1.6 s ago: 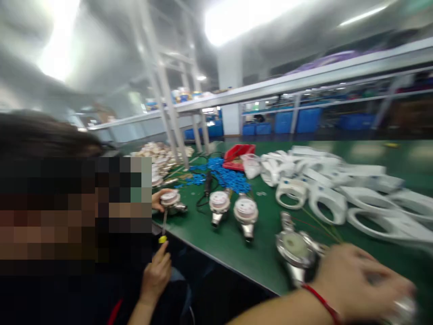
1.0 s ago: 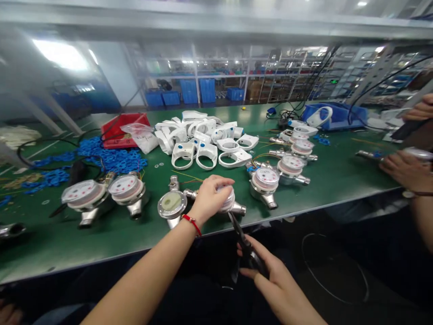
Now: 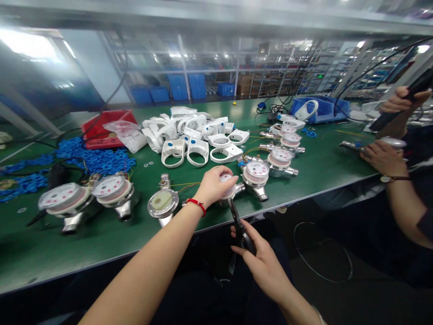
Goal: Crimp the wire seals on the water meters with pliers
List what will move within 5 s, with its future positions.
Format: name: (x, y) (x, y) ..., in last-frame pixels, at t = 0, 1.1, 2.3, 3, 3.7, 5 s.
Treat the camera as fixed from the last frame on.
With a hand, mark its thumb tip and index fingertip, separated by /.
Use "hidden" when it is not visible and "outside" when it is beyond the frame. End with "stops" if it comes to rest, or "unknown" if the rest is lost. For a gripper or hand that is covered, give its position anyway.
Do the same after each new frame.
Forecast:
black long-nose pliers: (242, 232) (231, 230) (244, 226) (242, 222) (236, 216) (249, 222)
white meter dial cap: (227, 183) (229, 188) (224, 187) (223, 188) (225, 187) (218, 187)
left hand: (236, 178)/(233, 177) (233, 174)/(235, 180) (233, 171)/(231, 182) (235, 172)/(230, 181) (232, 170)/(227, 175) (222, 175)/(218, 176)
right hand: (240, 250)/(234, 219) (229, 259)/(227, 223) (249, 242)/(236, 214) (251, 238)/(233, 212) (251, 239)/(237, 208) (261, 241)/(243, 212)

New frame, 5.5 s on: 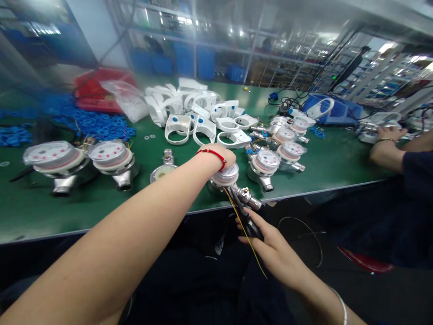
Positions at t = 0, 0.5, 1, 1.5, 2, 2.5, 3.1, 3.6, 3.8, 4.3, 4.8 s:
black long-nose pliers: (244, 217) (272, 249) (236, 221) (238, 221) (232, 219) (240, 214) (236, 213) (229, 212) (233, 215) (232, 216) (233, 221)
left hand: (223, 165)/(224, 163) (245, 162)/(238, 166) (238, 163)/(234, 172) (244, 165)/(227, 165) (235, 159)/(223, 159) (237, 155)/(222, 161) (236, 160)/(225, 165) (235, 158)/(223, 164) (235, 155)/(220, 162) (232, 156)/(216, 163) (235, 157)/(218, 159)
right hand: (249, 236)/(237, 205) (277, 275)/(268, 242) (239, 245)/(231, 210) (242, 242)/(232, 210) (238, 247)/(224, 214) (247, 240)/(236, 203) (246, 234)/(234, 202) (237, 240)/(219, 211) (244, 244)/(222, 213) (239, 236)/(230, 204) (243, 253)/(224, 217)

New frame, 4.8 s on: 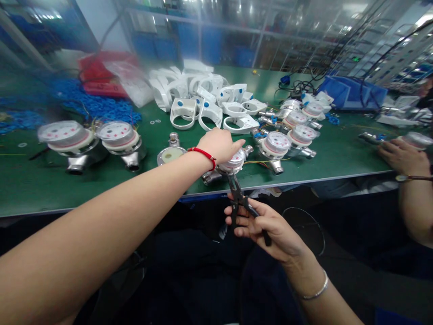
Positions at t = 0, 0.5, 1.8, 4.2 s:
black long-nose pliers: (240, 200) (263, 207) (247, 169) (247, 169)
steel water meter with removable dial: (231, 162) (232, 160) (222, 154) (219, 136)
white meter dial cap: (233, 157) (232, 157) (190, 104) hidden
left hand: (243, 140)/(225, 143) (239, 173)/(247, 152) (200, 86)/(198, 87) (267, 133)/(269, 139)
right hand: (249, 232)/(230, 198) (267, 226)/(260, 195) (208, 167)/(221, 145) (273, 181)/(274, 174)

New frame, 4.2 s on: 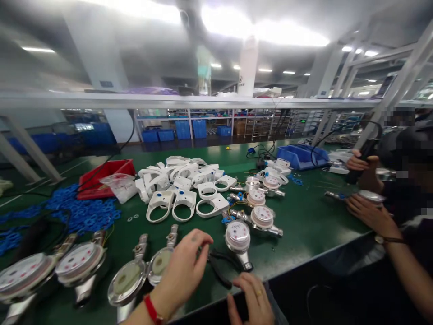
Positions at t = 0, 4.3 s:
black long-nose pliers: (222, 265) (284, 317)
right hand: (235, 296)/(234, 285) (277, 240)/(267, 230)

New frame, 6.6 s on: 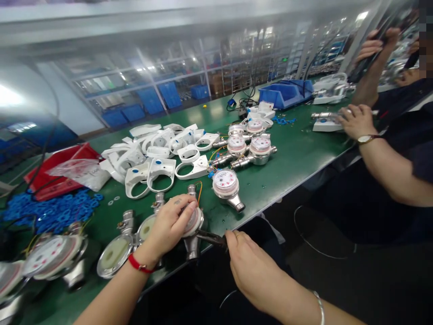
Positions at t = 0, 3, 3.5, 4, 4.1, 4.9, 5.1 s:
black long-nose pliers: (216, 239) hidden hidden (235, 238) (236, 237) (221, 260) (222, 257)
steel water meter with white dial and yellow wire: (190, 221) (174, 215) (174, 215) (174, 215) (181, 219) (201, 212) (202, 212)
steel water meter with white dial: (225, 185) outside outside outside outside hidden hidden
left hand: (195, 204)/(199, 207) outside outside (133, 254)/(141, 232) (176, 233)/(182, 211) (204, 199)/(210, 200) (204, 198)/(210, 199)

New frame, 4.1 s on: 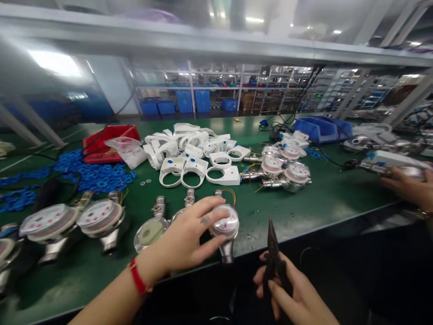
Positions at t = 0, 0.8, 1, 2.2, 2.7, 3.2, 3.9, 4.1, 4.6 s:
black long-nose pliers: (273, 262) (252, 280) (254, 278) (259, 288) (269, 274) (263, 273) (261, 276) (268, 266) (260, 264)
steel water meter with white dial and yellow wire: (224, 223) (235, 222) (236, 222) (234, 225) (234, 228) (234, 228) (234, 225) (235, 226) (234, 221)
left hand: (224, 237)/(233, 217) (248, 211)/(249, 213) (247, 210)/(249, 213) (253, 209)/(244, 215) (260, 216)/(250, 224) (259, 213)/(248, 223) (260, 210)/(248, 221) (261, 211)/(249, 221) (256, 206)/(248, 217)
right hand: (264, 278)/(258, 258) (260, 312)/(241, 287) (264, 310)/(243, 280) outside/(249, 283) (282, 311)/(259, 267) (271, 311)/(255, 283) (270, 316)/(255, 272) (274, 304)/(261, 272) (275, 304)/(257, 258)

